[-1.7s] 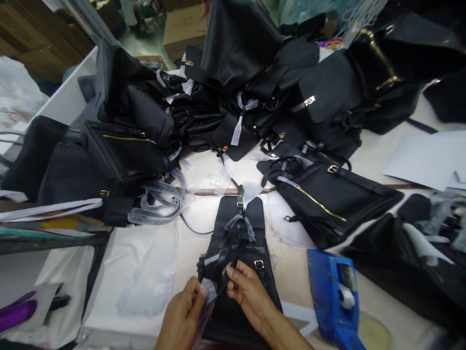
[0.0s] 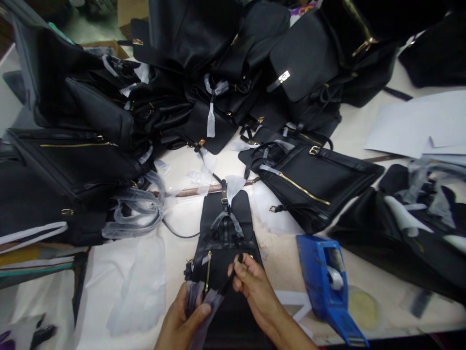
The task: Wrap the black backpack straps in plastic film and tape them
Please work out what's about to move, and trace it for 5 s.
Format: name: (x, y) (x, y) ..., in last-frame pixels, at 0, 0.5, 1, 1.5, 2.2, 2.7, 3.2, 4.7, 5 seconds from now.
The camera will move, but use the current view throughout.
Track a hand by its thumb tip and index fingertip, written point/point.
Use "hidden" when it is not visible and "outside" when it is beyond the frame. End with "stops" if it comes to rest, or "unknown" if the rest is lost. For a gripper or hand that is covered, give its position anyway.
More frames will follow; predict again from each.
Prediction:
black backpack with straps: (226, 270) (227, 270) (228, 270) (229, 266) (230, 258) (231, 258) (232, 255) (230, 265) (231, 258)
clear plastic strap sleeve: (202, 311) (204, 315) (204, 314) (208, 301) (213, 283) (212, 274) stops
left hand: (208, 301)/(206, 287) (209, 294)/(212, 289) (210, 290)/(209, 289) (215, 279)/(217, 277) (219, 258)/(220, 263) (217, 252)/(217, 257) (221, 252)/(221, 257) (220, 249)/(222, 253) (219, 250)/(218, 255)
right hand: (238, 263)/(236, 266) (238, 260)/(236, 265) (232, 262)/(230, 268) (232, 254)/(231, 262) (234, 246)/(229, 252) (235, 243)/(228, 242) (231, 220)/(232, 227) (217, 240)/(221, 246) (231, 237)/(229, 238)

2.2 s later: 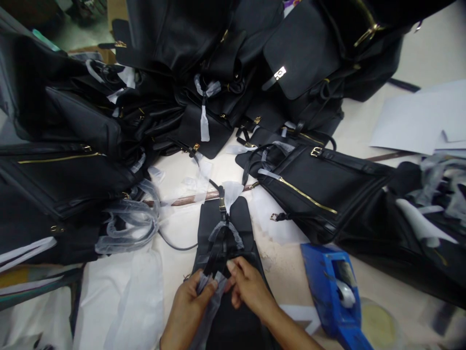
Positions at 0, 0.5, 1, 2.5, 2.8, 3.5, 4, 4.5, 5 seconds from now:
clear plastic strap sleeve: (209, 309) (208, 298) (211, 298) (207, 298) (208, 297) (215, 289) (219, 286) (218, 283) (218, 289)
left hand: (215, 279)/(217, 283) (213, 271)/(214, 276) (218, 270)/(218, 275) (217, 266)/(219, 270) (216, 267)/(215, 273) (223, 258)/(220, 264) (227, 252)/(227, 256) (225, 250)/(228, 249) (225, 257)/(227, 256)
right hand: (232, 263)/(228, 268) (234, 257)/(226, 256) (227, 235)/(229, 242) (213, 256)/(218, 262) (229, 251)/(227, 252) (236, 256)/(231, 255) (241, 251)/(236, 253) (227, 240)/(220, 241) (225, 251)/(221, 247)

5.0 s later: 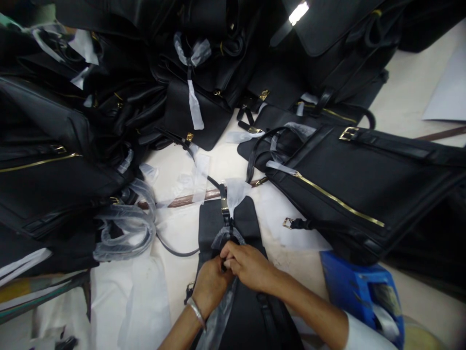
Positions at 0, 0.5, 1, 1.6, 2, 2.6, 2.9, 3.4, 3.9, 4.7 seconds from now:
black backpack with straps: (237, 295) (237, 297) (236, 305) (234, 296) (235, 299) (233, 298) (231, 300) (231, 300) (233, 294) (229, 292)
clear plastic strap sleeve: (221, 313) (221, 316) (219, 318) (217, 314) (216, 319) (205, 319) (199, 316) (209, 315) (223, 289) (220, 290)
left hand: (229, 270)/(232, 267) (227, 271)/(233, 269) (226, 277)/(225, 273) (220, 281)/(216, 291) (221, 283)/(220, 288) (199, 312)/(191, 325) (185, 310)/(180, 327) (208, 289)/(207, 276) (222, 293)/(222, 285) (214, 296)/(216, 287)
right hand: (229, 265)/(223, 261) (226, 270)/(226, 272) (229, 266)/(227, 269) (226, 263)/(222, 266) (219, 272)/(220, 269) (217, 271)/(220, 271) (218, 261)/(220, 263) (222, 250)/(218, 250) (235, 246)/(229, 248) (240, 258)/(236, 258)

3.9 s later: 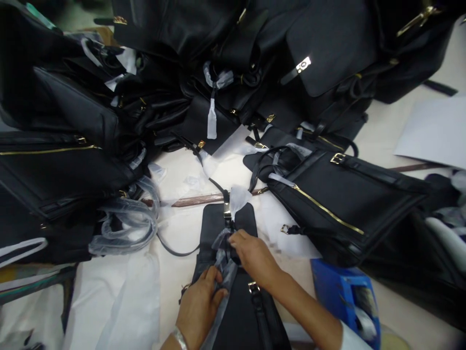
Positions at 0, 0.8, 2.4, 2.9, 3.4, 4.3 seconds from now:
black backpack with straps: (233, 290) (232, 286) (205, 307) (210, 292) (225, 293) (228, 279)
clear plastic strap sleeve: (221, 287) (221, 287) (244, 284) (233, 262) (236, 202) (231, 208)
left hand: (221, 291)/(221, 283) (214, 291)/(216, 284) (181, 349)/outside outside (204, 255)/(202, 231) (282, 288)/(279, 247)
right hand: (237, 246)/(230, 248) (240, 257)/(236, 258) unknown

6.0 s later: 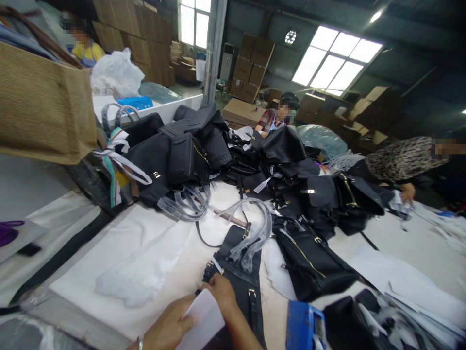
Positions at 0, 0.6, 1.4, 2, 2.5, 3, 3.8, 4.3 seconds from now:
black backpack with straps: (234, 287) (227, 289) (229, 290) (226, 282) (223, 284) (227, 286) (236, 279) (235, 275)
small white wrapping sheet: (202, 320) (190, 281) (178, 268) (199, 267) (202, 275) (206, 275) (219, 279) (217, 275)
left hand: (203, 317)/(213, 309) (193, 271)/(199, 262) (178, 268)/(184, 261) (202, 266)/(211, 257) (207, 272)/(216, 261) (212, 270)/(220, 259) (224, 271)/(228, 262) (221, 266)/(226, 266)
right hand: (205, 286)/(212, 290) (214, 267)/(212, 269) (205, 270)/(210, 267) (207, 266)/(205, 268) (217, 260)/(217, 263) (221, 258)/(220, 259) (227, 260)/(229, 258) (231, 268)/(223, 260)

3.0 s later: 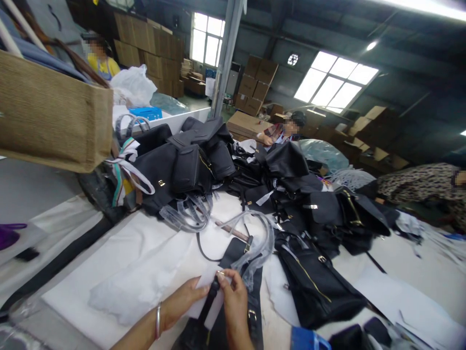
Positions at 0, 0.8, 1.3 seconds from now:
black backpack with straps: (226, 306) (238, 298) (237, 294)
small white wrapping sheet: (206, 294) (219, 298) (217, 294)
left hand: (213, 288)/(221, 276) (225, 290)/(229, 279) (222, 284)/(227, 285)
right hand: (222, 275)/(221, 276) (228, 277)/(230, 275) (232, 287)/(225, 277)

